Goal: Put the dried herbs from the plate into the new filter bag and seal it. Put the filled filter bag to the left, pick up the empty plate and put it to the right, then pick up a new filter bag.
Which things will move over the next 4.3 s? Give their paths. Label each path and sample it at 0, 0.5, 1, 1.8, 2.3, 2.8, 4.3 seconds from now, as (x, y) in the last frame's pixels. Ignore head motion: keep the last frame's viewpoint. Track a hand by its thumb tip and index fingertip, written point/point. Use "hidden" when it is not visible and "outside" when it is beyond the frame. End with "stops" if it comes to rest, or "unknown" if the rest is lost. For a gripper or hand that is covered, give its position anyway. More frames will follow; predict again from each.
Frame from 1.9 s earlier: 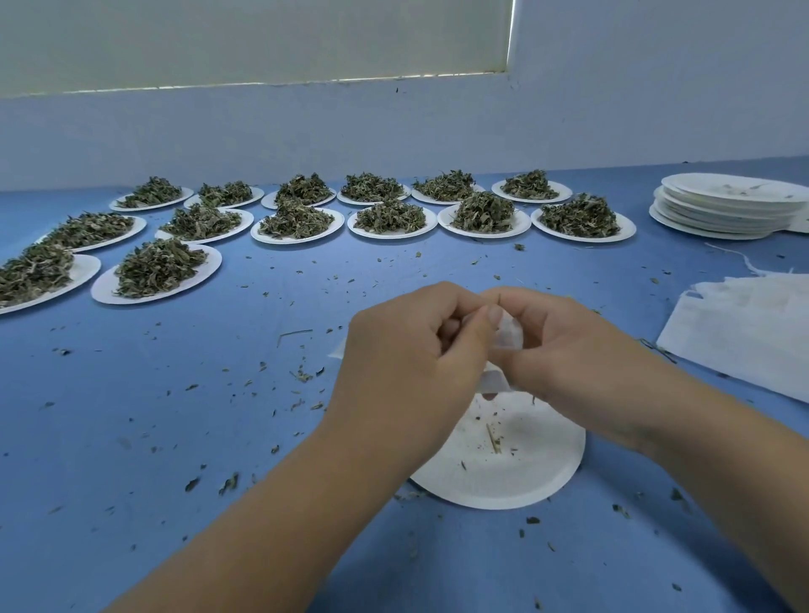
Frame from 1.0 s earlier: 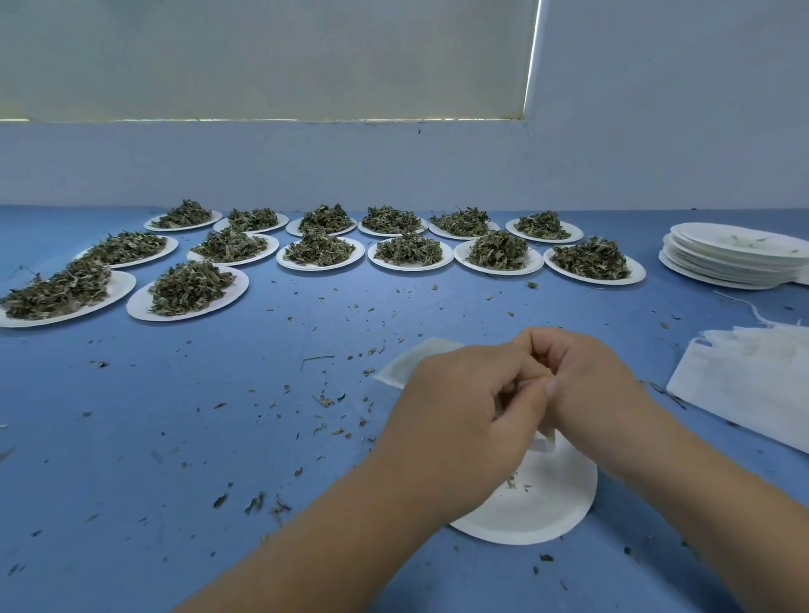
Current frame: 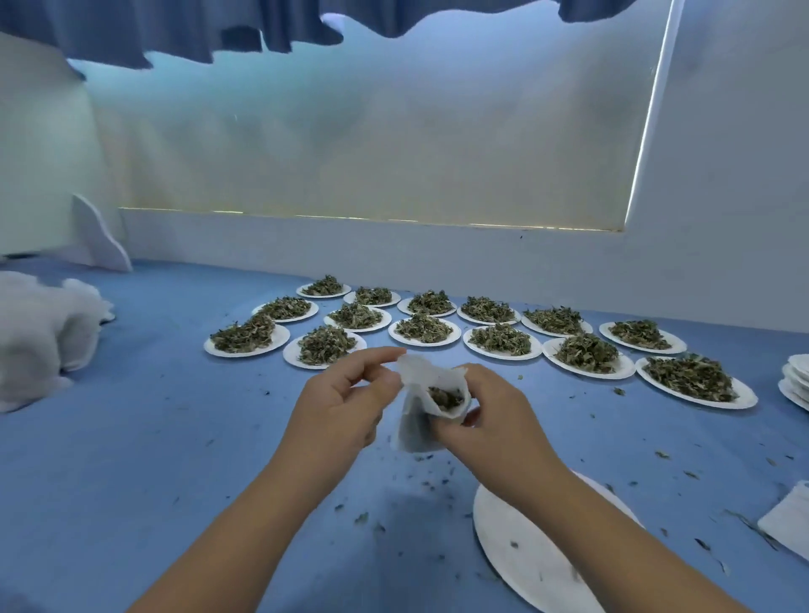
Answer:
filled white filter bag: (430, 402) (126, 386) outside (32, 337) (32, 337) hidden hidden
empty white paper plate: (546, 546) (546, 546) (546, 546) (546, 546) (546, 546) (546, 546) outside
left hand: (394, 377)/(408, 354) (99, 426)/(86, 407) outside (18, 390)/(22, 388) (319, 399)/(326, 405) (489, 432)/(488, 426) (585, 423)/(585, 439)
right hand: (428, 409)/(436, 404) (97, 394)/(125, 365) (123, 386)/(134, 381) (135, 372)/(115, 383) (355, 372)/(337, 376) (643, 514)/(674, 538) outside

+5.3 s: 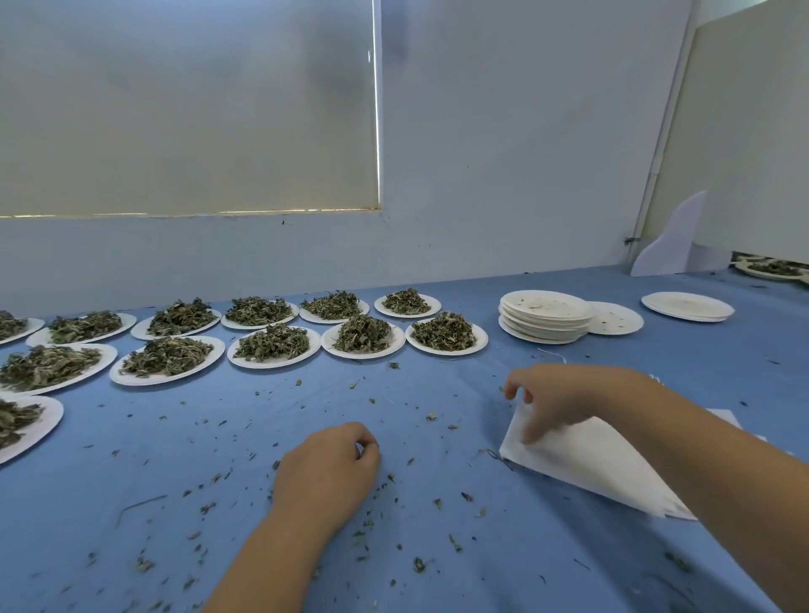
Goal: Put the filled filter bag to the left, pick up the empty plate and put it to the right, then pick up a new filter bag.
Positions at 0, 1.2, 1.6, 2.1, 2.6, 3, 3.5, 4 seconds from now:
white drawstring filter bag: (584, 458) (190, 572) (187, 571) (190, 565) (188, 572) (188, 567) (220, 545) (404, 392)
paper plate holding herbs: (18, 426) (18, 426) (18, 426) (18, 426) outside outside (38, 454) (234, 522)
dried green herbs: (13, 420) (13, 420) (13, 420) (13, 420) outside outside (33, 444) (230, 507)
left hand: (368, 435)/(378, 445) outside outside outside outside outside outside (96, 571)/(114, 567)
right hand: (520, 440)/(505, 402) (184, 506)/(171, 523) (180, 518)/(171, 533) (172, 522)/(165, 530) (171, 525)/(167, 534) (183, 511)/(173, 524) (228, 462)/(232, 470) (452, 364)/(445, 369)

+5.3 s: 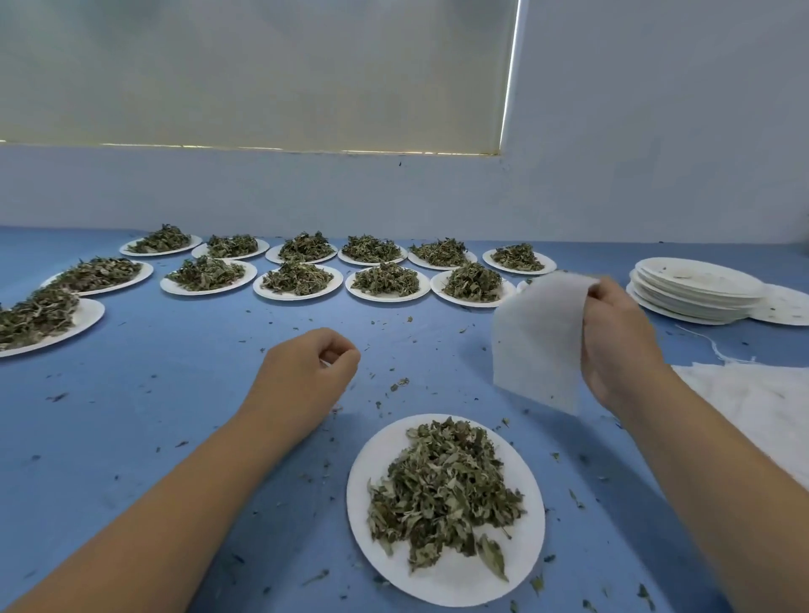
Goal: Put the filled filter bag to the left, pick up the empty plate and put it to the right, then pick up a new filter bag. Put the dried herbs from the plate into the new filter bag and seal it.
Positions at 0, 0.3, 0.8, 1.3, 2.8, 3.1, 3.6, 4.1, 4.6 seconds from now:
white drawstring filter bag: (541, 341) (396, 283) (360, 373) (358, 363) (342, 351) (334, 339) (364, 339) (366, 350) (379, 372)
left hand: (352, 349)/(357, 359) (357, 345)/(329, 308) (372, 376)/(340, 304) (338, 354)/(330, 374) (333, 349)/(314, 363) (301, 339)/(299, 338) (339, 343)/(346, 342) (344, 346)/(349, 348) (357, 365)/(358, 372)
right hand: (559, 297)/(552, 281) (416, 270)/(404, 264) (350, 328)/(346, 336) (370, 335)/(379, 341) (352, 340)/(353, 330) (359, 340)/(362, 331) (366, 335)/(365, 326) (411, 374)/(408, 376) (408, 502)/(420, 440)

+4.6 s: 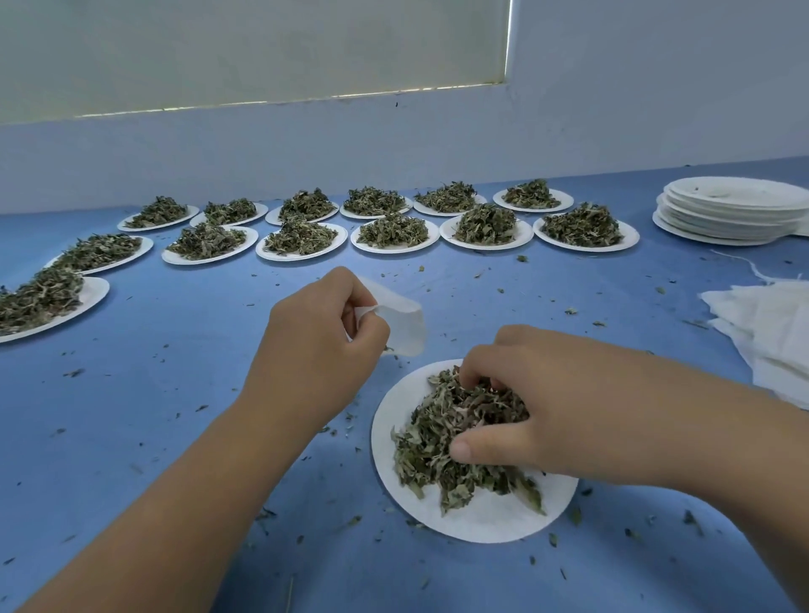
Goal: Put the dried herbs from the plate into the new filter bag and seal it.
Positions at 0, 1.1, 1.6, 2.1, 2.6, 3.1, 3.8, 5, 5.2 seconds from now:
white drawstring filter bag: (394, 319) (416, 343) (428, 341) (421, 348) (424, 350) (424, 347) (427, 359) (418, 342) (425, 352)
dried green herbs: (465, 430) (466, 398) (457, 399) (452, 409) (461, 421) (452, 404) (453, 416) (444, 408) (445, 408)
left hand: (370, 312)/(372, 320) (390, 323)/(392, 341) (417, 337)/(423, 350) (418, 335)/(427, 349) (413, 333)/(419, 349) (405, 328)/(411, 347) (422, 340)/(429, 355) (399, 318)/(405, 335) (410, 325)/(419, 343)
right hand: (438, 445)/(445, 384) (449, 344)/(447, 343) (414, 366)/(423, 323) (436, 351)/(425, 344) (452, 333)/(472, 303) (421, 407)/(450, 329) (442, 354)/(436, 351) (436, 360)/(439, 342) (435, 357)/(429, 349)

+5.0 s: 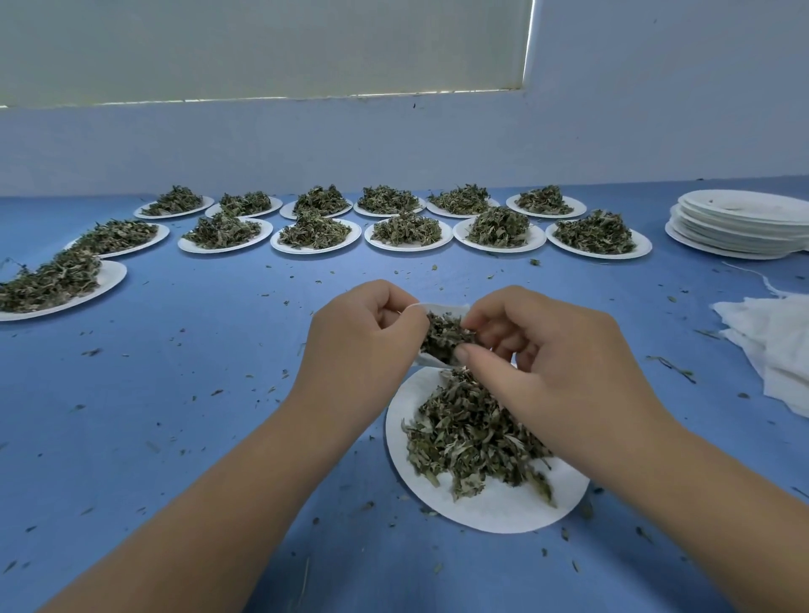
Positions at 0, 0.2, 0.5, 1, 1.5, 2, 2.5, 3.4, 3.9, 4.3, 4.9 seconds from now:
white drawstring filter bag: (436, 335) (443, 345) (444, 327) (436, 327) (437, 326) (427, 323) (438, 324) (415, 319) (423, 327) (425, 327) (419, 321)
dried green herbs: (463, 398) (463, 400) (464, 419) (470, 416) (466, 436) (466, 436) (466, 436) (443, 428) (441, 434) (440, 438) (448, 429)
left hand: (418, 311)/(424, 328) (429, 318)/(438, 335) (437, 326)/(452, 339) (422, 305)/(436, 317) (427, 304)/(439, 319) (410, 292)/(418, 309) (418, 300)/(430, 313) (388, 291)/(397, 307) (397, 298)/(402, 312) (399, 298)/(407, 313) (393, 294)/(402, 310)
right hand: (455, 353)/(460, 335) (454, 349)/(448, 341) (448, 346)/(439, 345) (457, 341)/(438, 320) (432, 363)/(415, 347) (452, 353)/(426, 330) (447, 354)/(421, 332) (400, 446)/(421, 424) (402, 434)/(430, 441) (404, 439)/(444, 449) (414, 424)/(403, 423)

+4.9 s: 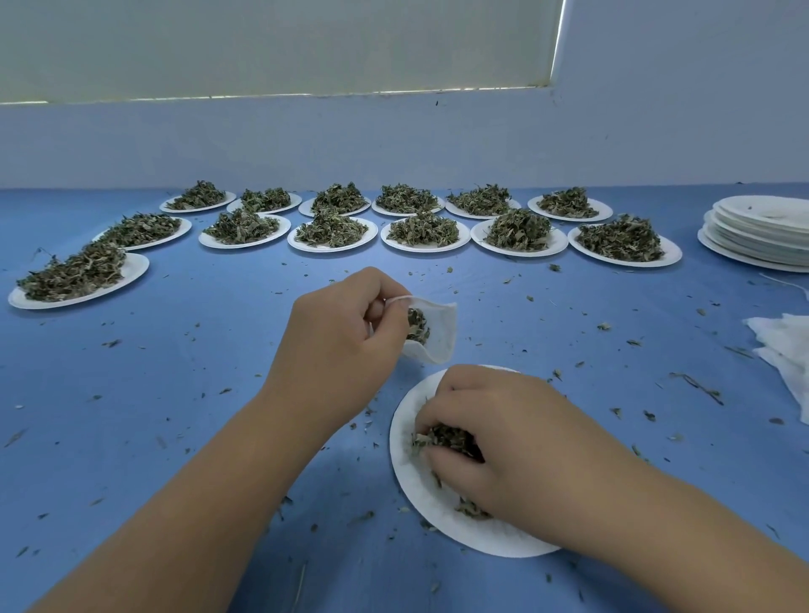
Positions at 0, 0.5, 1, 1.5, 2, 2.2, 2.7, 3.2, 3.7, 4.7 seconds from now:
white drawstring filter bag: (427, 329) (429, 333) (440, 341) (450, 351) (454, 349) (461, 348) (462, 355) (463, 361) (462, 359) (449, 334)
dried green herbs: (453, 442) (494, 431) (495, 415) (496, 408) (494, 415) (494, 414) (491, 428) (495, 421) (492, 431) (503, 442)
left hand: (402, 299)/(411, 317) (401, 305)/(412, 322) (416, 313)/(423, 325) (432, 324)/(443, 337) (447, 335)/(458, 346) (452, 335)/(461, 348) (455, 343)/(470, 354) (453, 342)/(468, 355) (455, 341)/(467, 354) (425, 298)/(433, 313)
right hand: (417, 435)/(407, 433) (451, 404)/(442, 397) (510, 373)/(474, 356) (479, 347)/(467, 336) (454, 378)/(457, 351) (457, 373)/(478, 348) (469, 364)/(464, 366) (467, 370)/(465, 355) (471, 367)/(456, 358) (458, 371)/(489, 313)

